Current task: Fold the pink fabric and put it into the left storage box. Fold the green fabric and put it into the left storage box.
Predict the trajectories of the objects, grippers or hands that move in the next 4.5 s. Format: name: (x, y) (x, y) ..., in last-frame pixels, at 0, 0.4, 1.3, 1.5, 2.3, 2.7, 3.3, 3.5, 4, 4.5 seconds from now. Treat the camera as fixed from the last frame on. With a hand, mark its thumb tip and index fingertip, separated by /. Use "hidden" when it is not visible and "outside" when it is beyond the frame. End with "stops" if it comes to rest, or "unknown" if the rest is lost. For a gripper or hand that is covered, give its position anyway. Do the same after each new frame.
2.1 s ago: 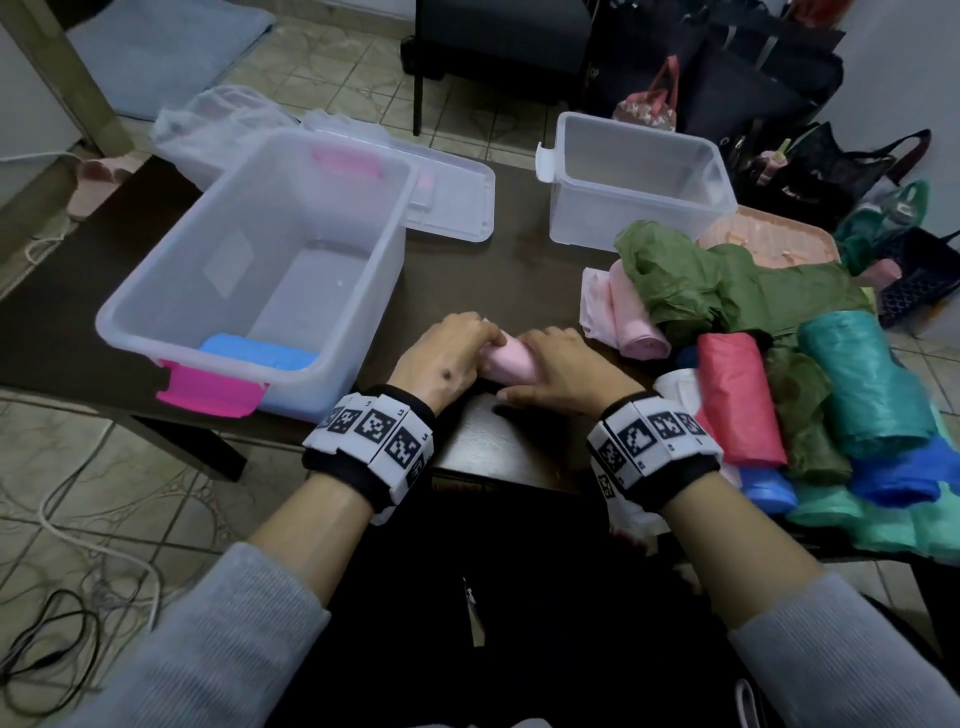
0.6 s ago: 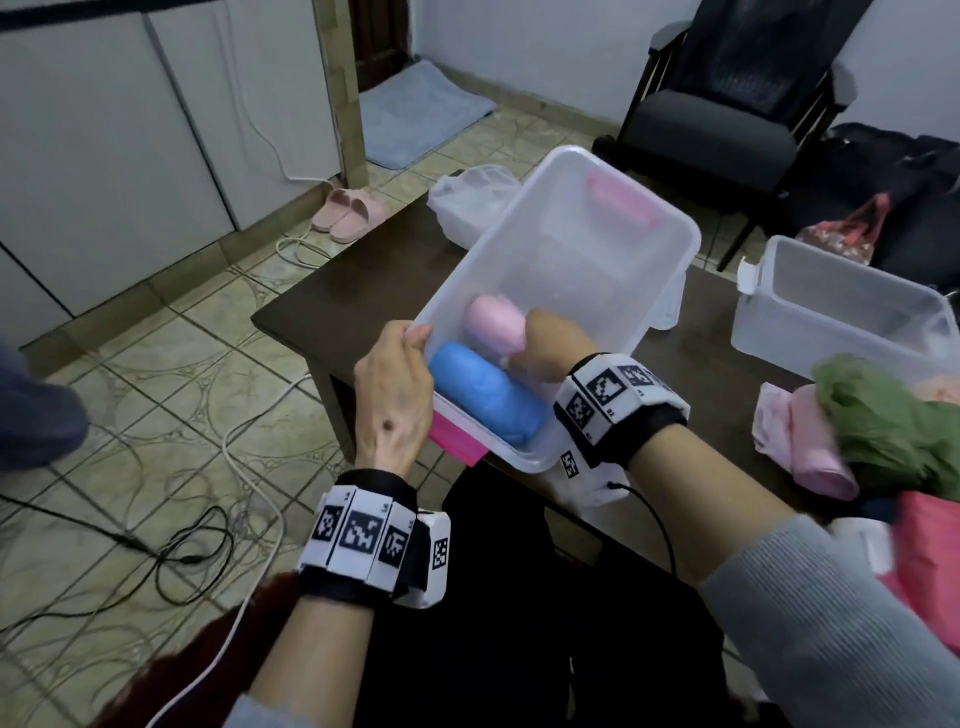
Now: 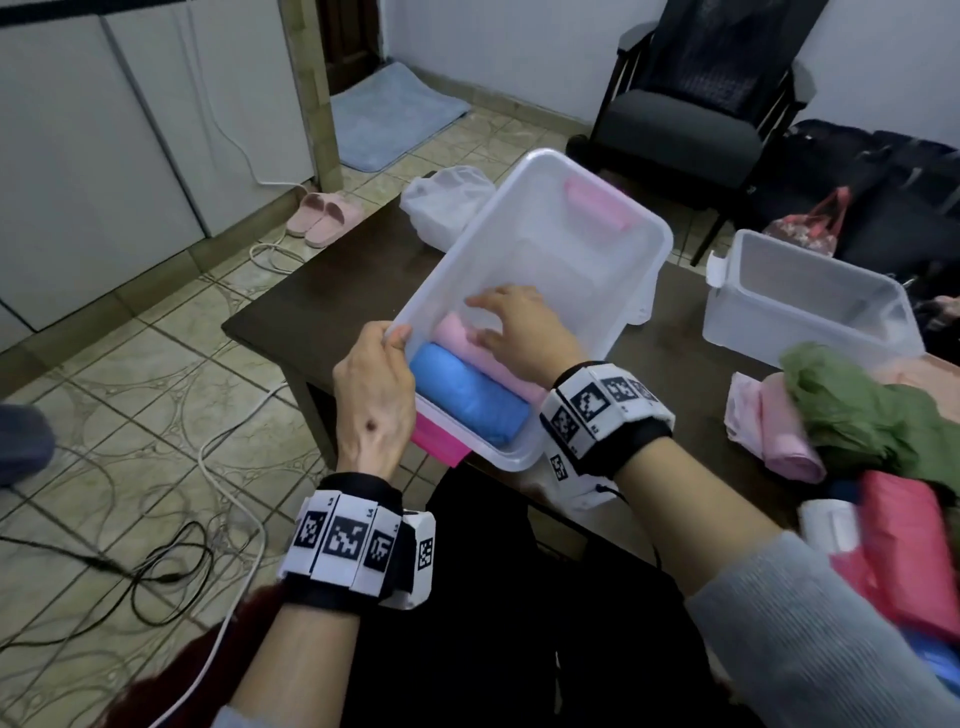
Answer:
large clear storage box with pink latches: (528, 300) (497, 311) (475, 309) stops
green fabric roll: hidden hidden (857, 384) (853, 387) (706, 405) (718, 437) (695, 426) (687, 427) (699, 414) (707, 434)
left hand: (396, 320)/(404, 328) (402, 292)/(404, 316) (685, 378)/(646, 352) (660, 412)/(630, 365) (659, 425)/(627, 379) (672, 450)/(663, 382) (636, 374)/(652, 377) (670, 353)/(607, 344) (665, 333)/(633, 337) (681, 409)/(661, 406)
right hand: (470, 331)/(468, 301) (572, 308)/(562, 327) (790, 396)/(839, 408) (805, 398)/(829, 411) (711, 446)/(722, 410) (736, 425)/(726, 380) (761, 429)/(726, 412) (731, 432)/(688, 394) (698, 459)/(685, 414) (672, 509)/(680, 461)

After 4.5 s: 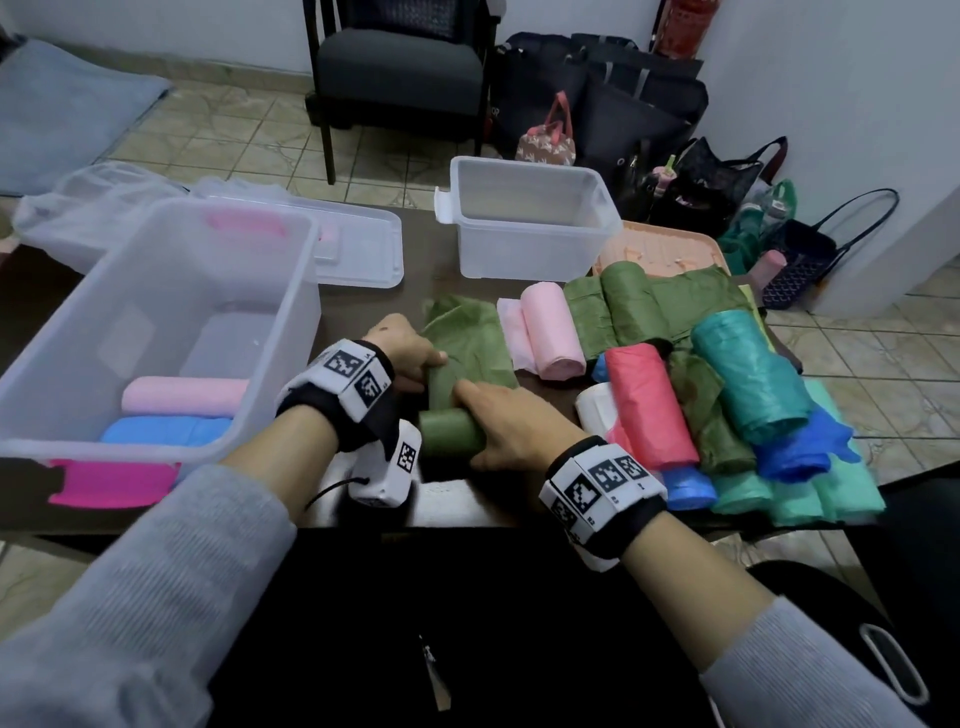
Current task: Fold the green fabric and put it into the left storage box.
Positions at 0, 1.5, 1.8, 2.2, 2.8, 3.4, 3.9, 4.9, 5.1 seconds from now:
green fabric roll: (458, 383) (446, 410) (444, 409) (442, 403) (440, 395) (445, 382) (445, 368) (447, 382) (444, 397)
left hand: (448, 359)/(433, 363) (473, 394)/(457, 335) (473, 394)/(455, 336) (462, 388)/(455, 333) (456, 379)/(448, 328) (437, 443)/(443, 391) (445, 420)/(441, 387) (434, 423)/(433, 394) (433, 420)/(439, 388)
right hand: (468, 462)/(463, 411) (449, 492)/(440, 440) (444, 492)/(442, 436) (434, 470)/(444, 425) (439, 434)/(452, 409) (439, 399)/(457, 382) (460, 407)/(455, 379) (459, 411)/(453, 395) (455, 432)/(451, 396)

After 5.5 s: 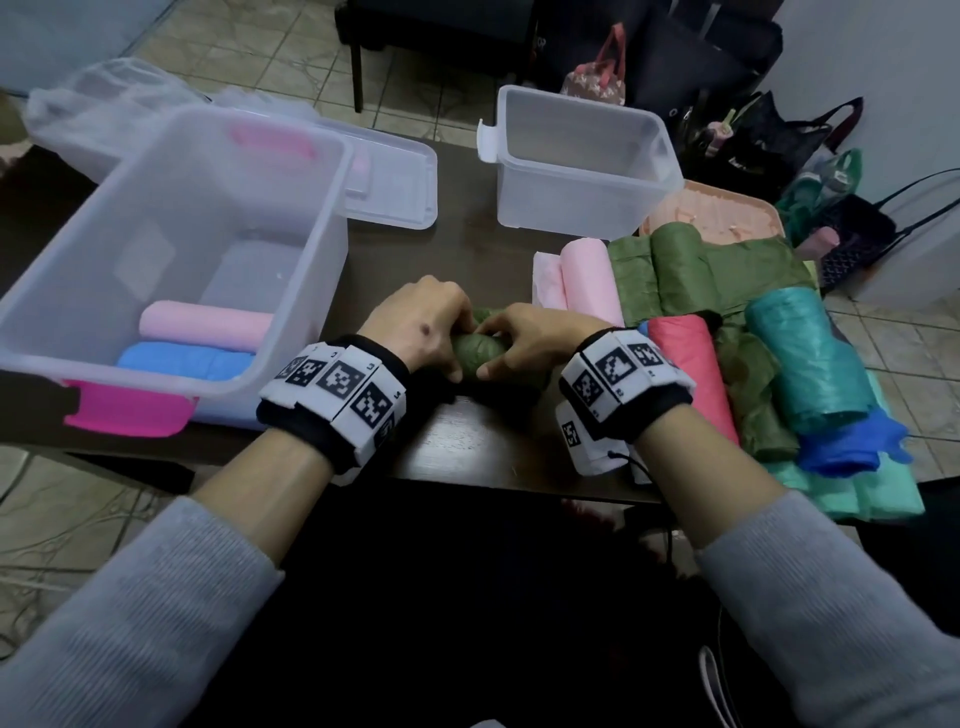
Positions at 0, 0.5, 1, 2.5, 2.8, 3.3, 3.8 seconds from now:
large clear storage box with pink latches: (190, 263) (190, 263) (190, 263) (243, 233) stops
green fabric roll: (477, 351) (472, 352) (460, 335) (200, 265) (203, 276) (208, 277) (214, 279)
left hand: (460, 383)/(470, 329) (457, 373)/(472, 323) (474, 319)/(466, 274) outside/(34, 322) outside/(33, 316) (1, 290)/(44, 300) (12, 283)/(46, 291)
right hand: (478, 379)/(474, 341) (447, 394)/(473, 335) (448, 355)/(469, 314) (217, 283)/(260, 254) (210, 290)/(260, 270) (213, 283)/(229, 253) (292, 264)/(262, 245)

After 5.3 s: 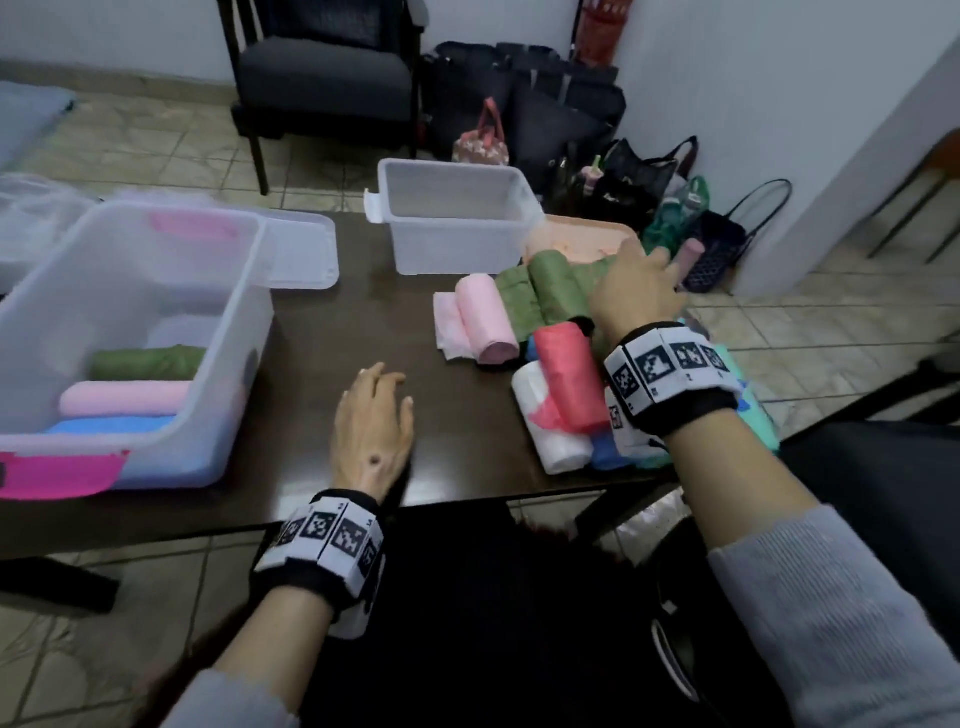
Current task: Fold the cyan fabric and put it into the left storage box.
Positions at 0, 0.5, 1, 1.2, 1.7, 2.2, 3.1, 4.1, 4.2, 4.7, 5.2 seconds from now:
cyan fabric roll: (682, 330) (632, 319) (614, 259) (491, 310) (418, 388) (403, 361) (365, 315) (381, 361) (376, 365) (374, 379) (373, 383)
left hand: (404, 395)/(398, 375) (409, 408)/(398, 381) (408, 405)/(397, 377) (405, 408)/(396, 378) (366, 395)/(366, 369) (370, 381)/(381, 351) (390, 355)/(351, 329) (372, 300)/(366, 281) (393, 351)/(386, 323) (402, 376)/(391, 333) (398, 378)/(389, 331)
right hand: (614, 274)/(631, 254) (605, 333)/(649, 325) (593, 247)/(625, 246) (470, 297)/(492, 297) (411, 327)/(435, 364) (458, 353)/(455, 353) (412, 348)/(411, 306) (402, 429)/(382, 386) (405, 431)/(384, 392) (403, 451)/(385, 421) (396, 479)/(390, 416)

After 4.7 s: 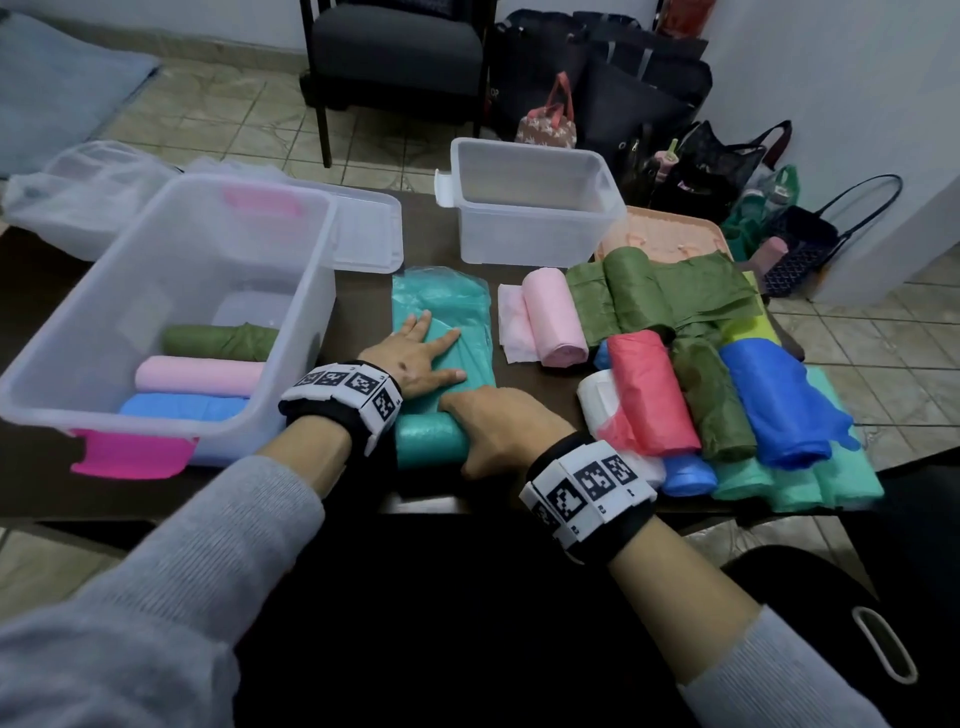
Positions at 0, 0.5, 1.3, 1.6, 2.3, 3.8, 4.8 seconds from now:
cyan fabric roll: (438, 375) (438, 380) (440, 359) (442, 378) (448, 385) (446, 394) (436, 404)
left hand: (464, 372)/(455, 326) (460, 375)/(453, 323) (434, 454)/(419, 400) (442, 460)/(421, 426) (441, 424)/(438, 400) (432, 440)/(433, 384) (430, 402)/(436, 373)
right hand: (462, 455)/(445, 420) (454, 483)/(452, 416) (444, 399)/(451, 373) (448, 467)/(457, 406) (455, 424)/(453, 380) (452, 421)/(445, 376) (420, 446)/(451, 389)

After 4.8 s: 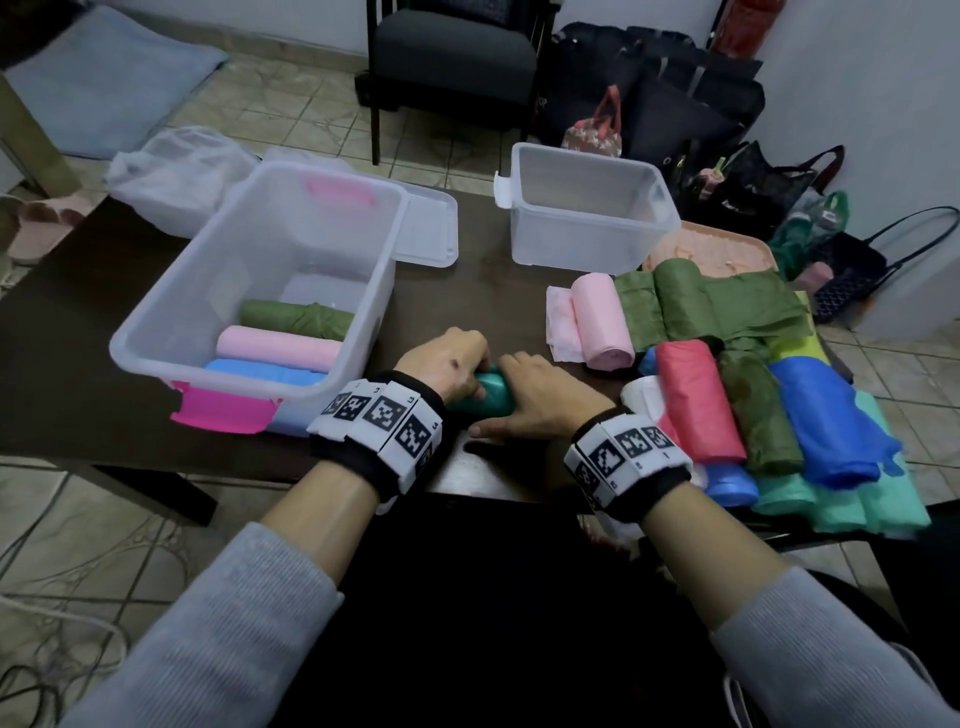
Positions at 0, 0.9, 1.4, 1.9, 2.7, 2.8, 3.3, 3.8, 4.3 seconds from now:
large clear storage box with pink latches: (274, 294) (282, 288) (273, 269) (218, 266) (251, 268) (269, 268) (303, 294) (330, 287) (330, 287)
cyan fabric roll: (489, 393) (391, 196) (283, 162) (288, 244) (325, 280) stops
dark green fabric roll: (708, 302) (708, 302) (708, 302) (708, 302) (708, 302) (708, 302) (708, 302) (708, 302) (685, 294)
left hand: (481, 392)/(487, 365) (248, 204)/(216, 215) (223, 161)/(234, 183) (181, 157)/(188, 200) (219, 165)/(234, 186) (228, 172)/(229, 190) (267, 216)/(243, 222) (477, 134)/(455, 129) (544, 372)/(517, 338)
right hand: (470, 432)/(500, 382) (375, 203)/(400, 192) (279, 193)/(312, 156) (284, 251)/(316, 225) (379, 207)/(405, 171) (387, 233)/(410, 215) (403, 258)/(402, 257) (593, 239)/(593, 245) (672, 301)/(699, 297)

